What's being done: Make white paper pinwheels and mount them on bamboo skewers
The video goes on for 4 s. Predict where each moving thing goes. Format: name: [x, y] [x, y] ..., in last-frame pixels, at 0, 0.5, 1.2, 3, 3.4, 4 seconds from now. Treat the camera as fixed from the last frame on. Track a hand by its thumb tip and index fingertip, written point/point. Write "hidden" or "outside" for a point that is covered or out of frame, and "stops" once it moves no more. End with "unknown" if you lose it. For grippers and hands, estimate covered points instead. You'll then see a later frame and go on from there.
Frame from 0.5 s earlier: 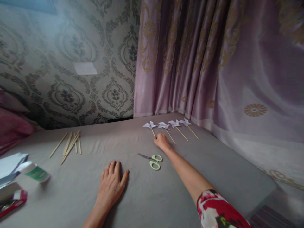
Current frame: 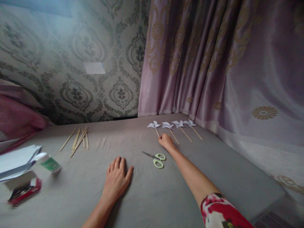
square white paper sheet: hidden hidden hidden [16, 161] [15, 162] [12, 146]
left hand: [131, 167]/[124, 159] [131, 169]/[126, 161] [89, 183]/[92, 185] [23, 164]/[18, 169] [9, 160]/[7, 165] outside
right hand: [159, 139]/[161, 136] [135, 172]/[138, 177] [130, 186]/[138, 191] unknown

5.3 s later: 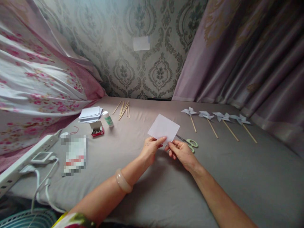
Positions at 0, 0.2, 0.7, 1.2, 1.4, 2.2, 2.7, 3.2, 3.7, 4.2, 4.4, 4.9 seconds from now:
square white paper sheet: [164, 129] [162, 131] [155, 131] [146, 126] [147, 127] [140, 120] [140, 116] [145, 120] [152, 124] [153, 125] stops
green-handled scissors: [187, 142] [187, 142] [187, 142] [187, 142] [187, 143] [182, 139] [169, 149] [169, 154] stops
left hand: [168, 137]/[165, 139] [167, 139]/[165, 141] [159, 140]/[158, 141] [152, 134]/[150, 137] [153, 135]/[151, 137] [146, 128]/[144, 133] [149, 124]/[144, 127] [154, 128]/[149, 131] [159, 133]/[156, 136] [160, 135]/[158, 137] stops
right hand: [166, 141]/[166, 148] [167, 141]/[168, 148] [173, 142]/[173, 144] [191, 142]/[192, 139] [189, 143]/[191, 143] [179, 145]/[180, 146] [168, 147]/[166, 158] [161, 157]/[166, 162] [159, 158]/[164, 165] stops

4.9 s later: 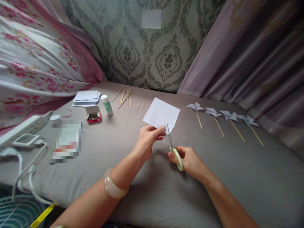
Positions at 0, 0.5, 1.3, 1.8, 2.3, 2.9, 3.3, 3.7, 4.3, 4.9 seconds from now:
square white paper sheet: [161, 115] [162, 115] [161, 115] [162, 115] [167, 118] [167, 119] [163, 115] [160, 113] [166, 115] [167, 115]
green-handled scissors: [172, 149] [173, 149] [173, 148] [174, 148] [175, 147] [175, 146] [179, 145] [174, 149] [175, 149] [175, 146]
left hand: [168, 127]/[165, 130] [168, 128]/[165, 130] [168, 127]/[165, 131] [169, 127]/[164, 131] [173, 131]/[168, 136] [173, 131]/[168, 136] [162, 126]/[159, 129] [165, 123]/[160, 128] [170, 127]/[164, 132] [171, 128]/[166, 133]
right hand: [165, 154]/[170, 159] [165, 154]/[170, 159] [165, 153]/[173, 160] [166, 153]/[176, 160] [166, 151]/[173, 158] [166, 151]/[173, 157] [170, 148]/[173, 152] [165, 151]/[170, 161] [164, 151]/[172, 161] [165, 149]/[174, 160]

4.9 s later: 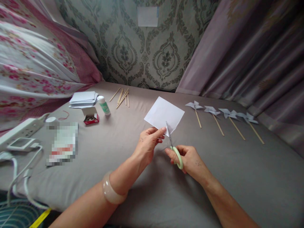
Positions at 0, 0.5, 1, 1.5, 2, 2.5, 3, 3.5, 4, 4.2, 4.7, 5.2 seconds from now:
square white paper sheet: [164, 115] [164, 117] [163, 115] [166, 121] [176, 129] [175, 126] [156, 112] [160, 114] [160, 114] [159, 114] [160, 113] [164, 114]
green-handled scissors: [173, 147] [173, 147] [172, 150] [197, 131] [197, 133] [195, 133] [170, 150] [170, 149] [170, 148] stops
left hand: [169, 128]/[163, 133] [169, 129]/[164, 134] [166, 128]/[162, 132] [163, 133]/[163, 129] [167, 129]/[164, 130] [175, 136]/[170, 137] [159, 122]/[155, 124] [162, 124]/[159, 126] [162, 124]/[159, 126] [162, 124]/[159, 126] [163, 124]/[158, 127] [165, 126]/[162, 131]
right hand: [162, 150]/[172, 161] [163, 151]/[173, 160] [162, 154]/[172, 163] [188, 131]/[186, 138] [184, 135]/[188, 142] [183, 134]/[184, 143] [162, 152]/[168, 161] [161, 154]/[170, 160] [161, 153]/[170, 160] stops

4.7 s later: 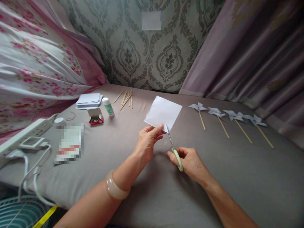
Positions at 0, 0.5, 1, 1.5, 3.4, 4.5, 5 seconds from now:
square white paper sheet: [163, 114] [167, 115] [169, 117] [169, 117] [174, 133] [174, 124] [161, 115]
green-handled scissors: [174, 149] [175, 148] [175, 148] [176, 148] [201, 133] [199, 135] [172, 152]
left hand: [166, 125]/[161, 129] [168, 128]/[165, 132] [170, 129]/[167, 133] [171, 129]/[168, 133] [162, 136]/[163, 134] [175, 134]/[169, 137] [164, 124]/[160, 129]
right hand: [166, 154]/[176, 161] [166, 153]/[174, 160] [167, 152]/[176, 160] [167, 151]/[176, 160] [187, 136]/[188, 139] [188, 135]/[187, 143] [163, 158]/[170, 164]

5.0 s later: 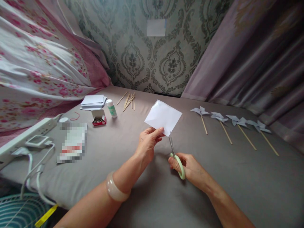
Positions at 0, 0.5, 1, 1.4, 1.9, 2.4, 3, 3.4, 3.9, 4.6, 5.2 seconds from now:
square white paper sheet: [163, 118] [164, 118] [164, 119] [164, 119] [165, 119] [170, 121] [169, 121] [169, 120] [166, 123] [177, 135] [183, 132]
green-handled scissors: [174, 156] [174, 155] [174, 154] [174, 154] [175, 153] [177, 152] [177, 152] [177, 152] [195, 143] [202, 139] [206, 140]
left hand: [166, 127]/[162, 131] [167, 129]/[163, 134] [168, 129]/[163, 134] [168, 129]/[163, 135] [168, 129]/[163, 134] [172, 133]/[168, 139] [172, 133]/[168, 138] [172, 133]/[168, 138] [162, 130]/[160, 129] [168, 135]/[167, 135] [181, 142]/[177, 140]
right hand: [165, 161]/[171, 168] [164, 160]/[173, 167] [165, 158]/[173, 167] [166, 158]/[175, 166] [167, 158]/[176, 166] [169, 157]/[176, 164] [170, 156]/[177, 164] [170, 155]/[178, 164] [184, 143]/[184, 149] [189, 140]/[190, 147] [192, 140]/[195, 148]

